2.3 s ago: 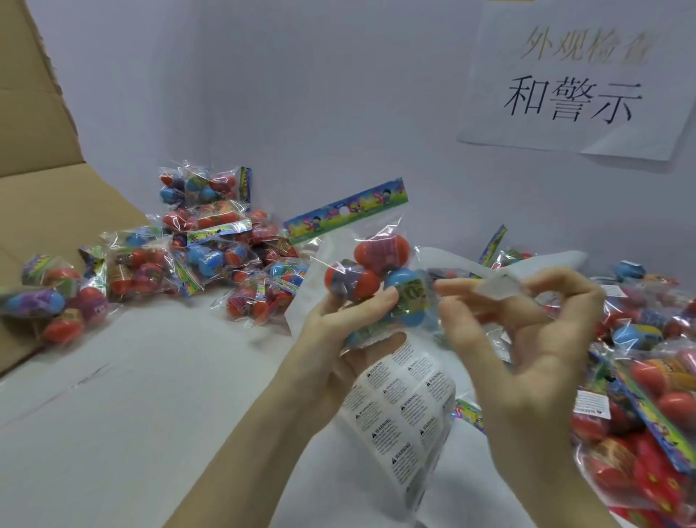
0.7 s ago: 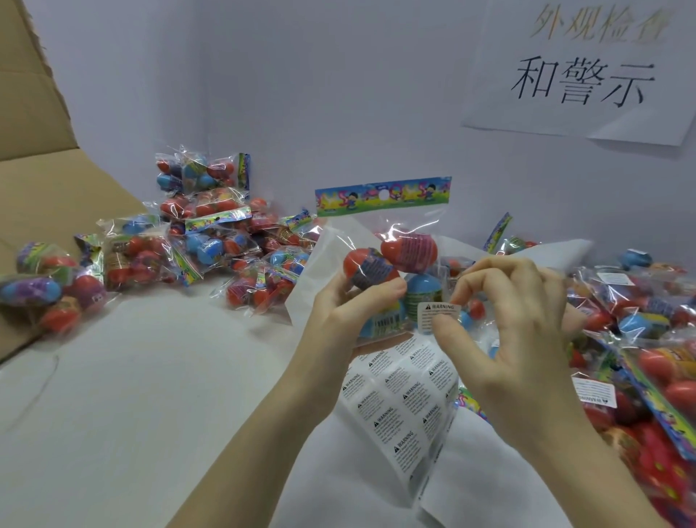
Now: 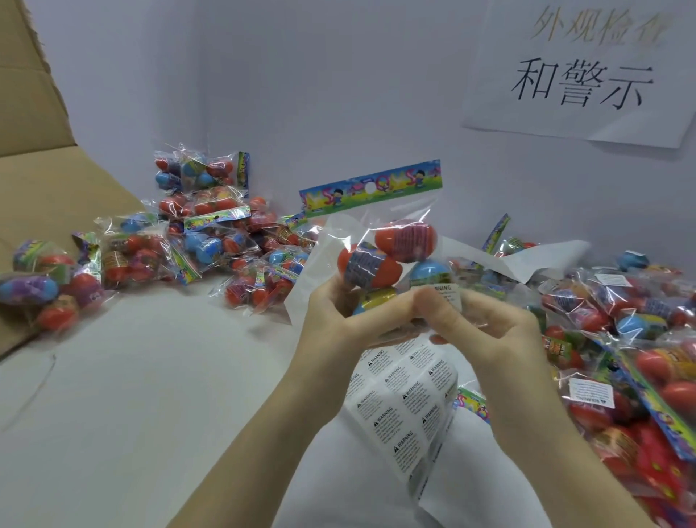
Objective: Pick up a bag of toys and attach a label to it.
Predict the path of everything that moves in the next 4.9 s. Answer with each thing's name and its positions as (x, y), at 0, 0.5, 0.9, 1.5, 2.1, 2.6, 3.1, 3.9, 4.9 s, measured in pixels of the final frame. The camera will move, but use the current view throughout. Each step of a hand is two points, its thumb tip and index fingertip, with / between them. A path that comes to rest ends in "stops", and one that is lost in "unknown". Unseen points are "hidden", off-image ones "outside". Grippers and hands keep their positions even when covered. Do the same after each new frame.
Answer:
toy egg bag with blue-green header: (386, 259) (392, 267) (391, 268) (617, 205) hidden hidden hidden hidden hidden
toy egg bag with bent blue-green header: hidden hidden hidden (216, 201) (185, 318) (268, 312) (495, 296) (428, 281) (429, 295)
small white warning label: (440, 297) (430, 311) (427, 307) hidden hidden hidden hidden hidden hidden
left hand: (427, 308)/(426, 279) (434, 315)/(419, 287) (441, 310)/(426, 276) (425, 291)/(396, 248) (211, 322)/(178, 286) unknown
right hand: (405, 303)/(396, 294) (450, 288)/(406, 314) (445, 289)/(403, 323) (595, 230)/(555, 237) (420, 325)/(443, 306) unknown

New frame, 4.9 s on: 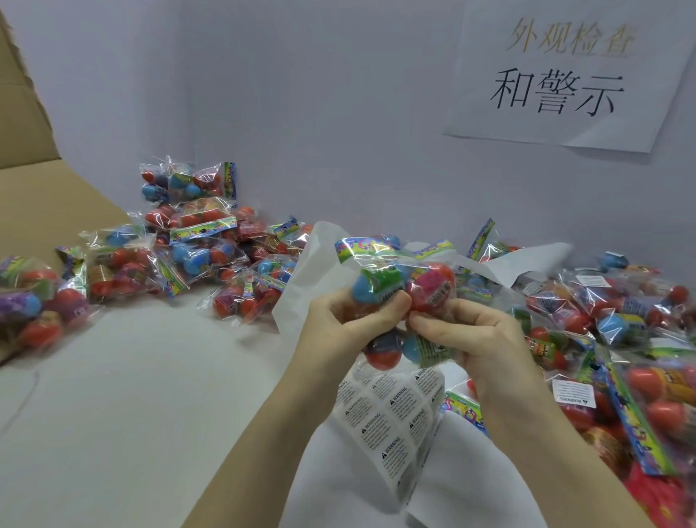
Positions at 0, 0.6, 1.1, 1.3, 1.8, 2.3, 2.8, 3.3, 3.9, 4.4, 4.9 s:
toy egg bag with bent blue-green header: (402, 303) (371, 273) (370, 280) (383, 270) (396, 271) (363, 276) (364, 275) (416, 258) (420, 293) (286, 251) (283, 252)
sheet of warning labels: (385, 407) (385, 407) (385, 407) (385, 407) (385, 407) (385, 407) (385, 407) (385, 407) (385, 407) (385, 407) (387, 356)
left hand: (410, 303)/(418, 294) (386, 270)/(411, 256) (382, 276)/(405, 278) (395, 269)/(406, 259) (400, 292)/(405, 279) (415, 288)/(393, 268) (401, 290)/(399, 278) (409, 294)/(403, 270) (437, 340)/(420, 301) (308, 247)/(308, 236) (295, 253)/(317, 244)
right hand: (415, 327)/(398, 305) (413, 297)/(423, 260) (440, 296)/(412, 298) (454, 283)/(434, 277) (477, 266)/(476, 268) (388, 316)/(406, 282) (417, 299)/(420, 287) (425, 290)/(450, 254) (422, 303)/(410, 285) (445, 283)/(422, 272) (413, 314)/(417, 297)

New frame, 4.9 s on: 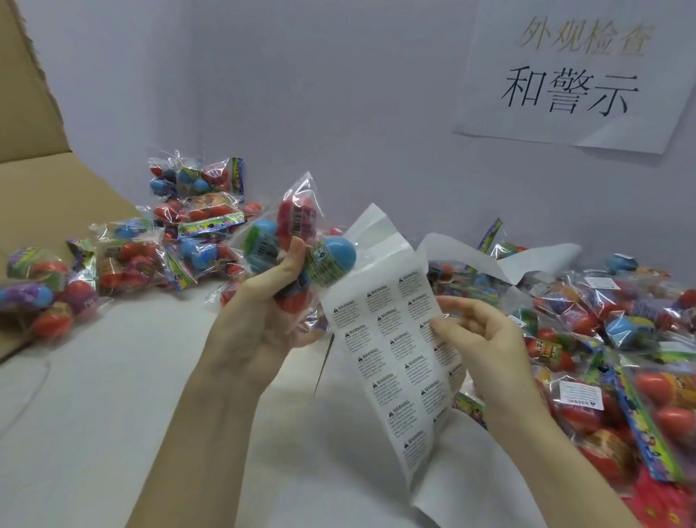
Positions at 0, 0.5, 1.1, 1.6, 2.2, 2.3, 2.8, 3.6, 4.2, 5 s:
toy egg bag with bent blue-green header: (296, 248) (308, 248) (317, 250) (318, 255) (321, 257) (318, 257) (304, 237) (387, 272) (391, 273) (424, 259)
sheet of warning labels: (397, 354) (399, 351) (405, 358) (403, 359) (401, 357) (397, 356) (391, 401) stops
small white warning label: (411, 284) (411, 284) (411, 284) (430, 306) (427, 305) (421, 304) (457, 289) (436, 300) (452, 298) (455, 293)
left hand: (306, 249)/(327, 240) (300, 232)/(335, 230) (321, 240)/(348, 238) (325, 244)/(352, 240) (329, 244)/(349, 245) (327, 245)/(346, 242) (337, 237)/(332, 254) (416, 295)/(413, 285) (440, 309)/(433, 287) (437, 282)/(403, 253)
right hand: (421, 312)/(425, 296) (419, 309)/(461, 264) (429, 312)/(434, 283) (428, 304)/(434, 292) (435, 295)/(434, 288) (432, 301)/(427, 297) (466, 291)/(476, 285) (417, 304)/(440, 283) (436, 304)/(418, 275) (441, 294)/(461, 244)

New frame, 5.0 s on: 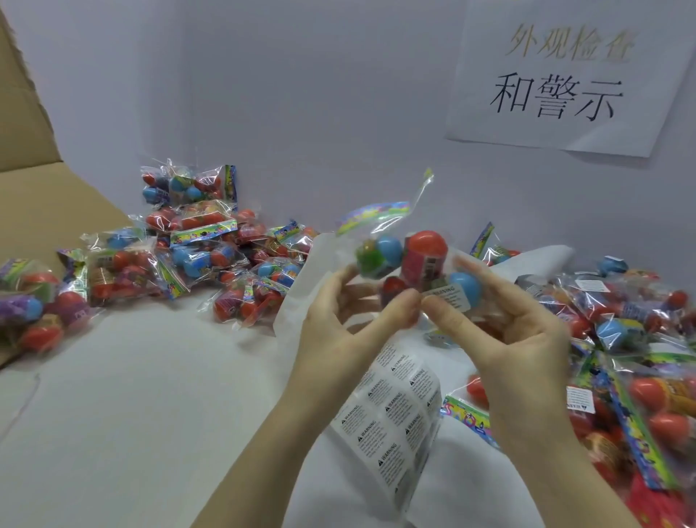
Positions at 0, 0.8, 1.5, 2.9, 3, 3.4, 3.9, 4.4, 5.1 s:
toy egg bag with bent blue-green header: (413, 267) (390, 276) (399, 288) hidden hidden hidden hidden hidden hidden
toy egg bag with red header: (241, 303) (241, 303) (241, 303) (241, 302) (231, 302) (287, 257) (451, 260) (430, 297) (422, 330)
left hand: (426, 290)/(393, 260) (417, 293)/(400, 284) (411, 311)/(409, 300) (206, 276)/(199, 287) (177, 268)/(168, 266) (285, 214)/(289, 180) (443, 212)/(361, 177) (415, 299)/(410, 310) (435, 306)/(434, 330)
right hand: (429, 302)/(450, 251) (435, 300)/(412, 303) (440, 316)/(388, 309) (410, 329)/(426, 296) (411, 328)/(427, 297) (388, 312)/(426, 251) (452, 293)/(432, 257) (425, 312)/(416, 285) (425, 344)/(416, 305)

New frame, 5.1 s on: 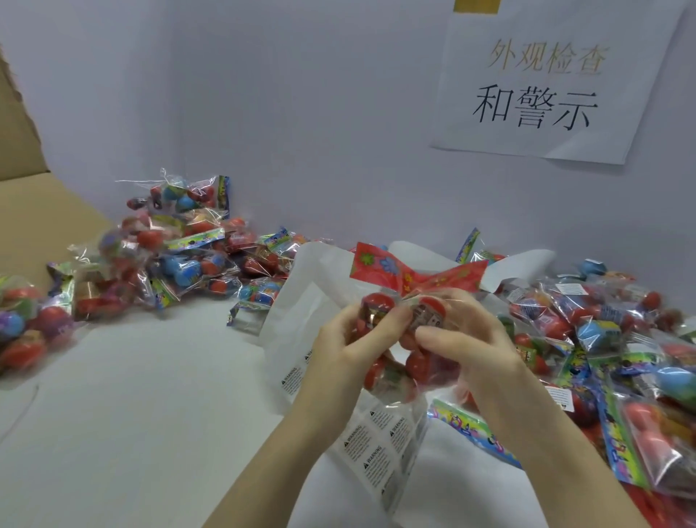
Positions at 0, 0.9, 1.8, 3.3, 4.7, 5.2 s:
toy egg bag with red header: (405, 335) (390, 326) (378, 279) (357, 285) (315, 292) (350, 294)
left hand: (418, 311)/(418, 334) (418, 321)/(421, 334) (395, 316)/(419, 294) (407, 322)/(379, 288) (351, 279)/(337, 272) (385, 298)/(380, 287)
right hand: (408, 348)/(399, 311) (392, 347)/(391, 290) (451, 285)/(436, 268) (403, 303)/(411, 274) (422, 317)/(411, 321) (410, 318)/(420, 272)

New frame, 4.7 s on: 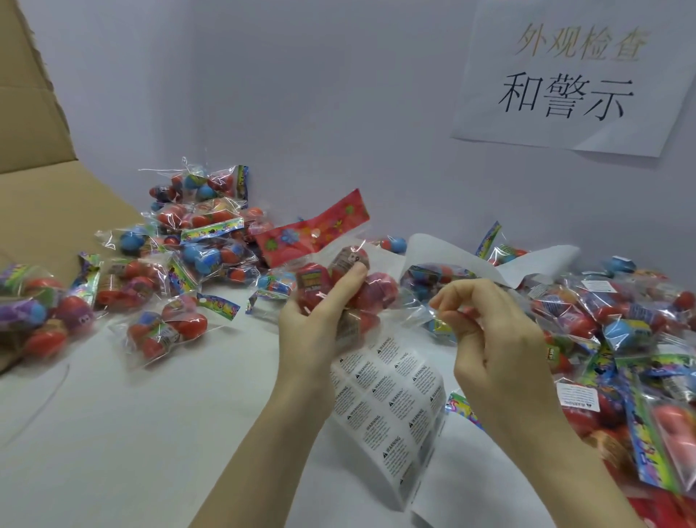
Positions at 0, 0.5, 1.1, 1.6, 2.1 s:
toy egg bag with red header: (339, 281) (377, 283) (393, 287) (392, 284) (383, 282)
left hand: (375, 269)/(358, 263) (409, 289)/(402, 278) (399, 311)/(408, 288) (394, 304)/(404, 287) (403, 294)/(404, 278)
right hand: (445, 310)/(433, 313) (436, 310)/(446, 263) (453, 317)/(470, 257) (468, 284)/(457, 304) (451, 299)/(441, 313)

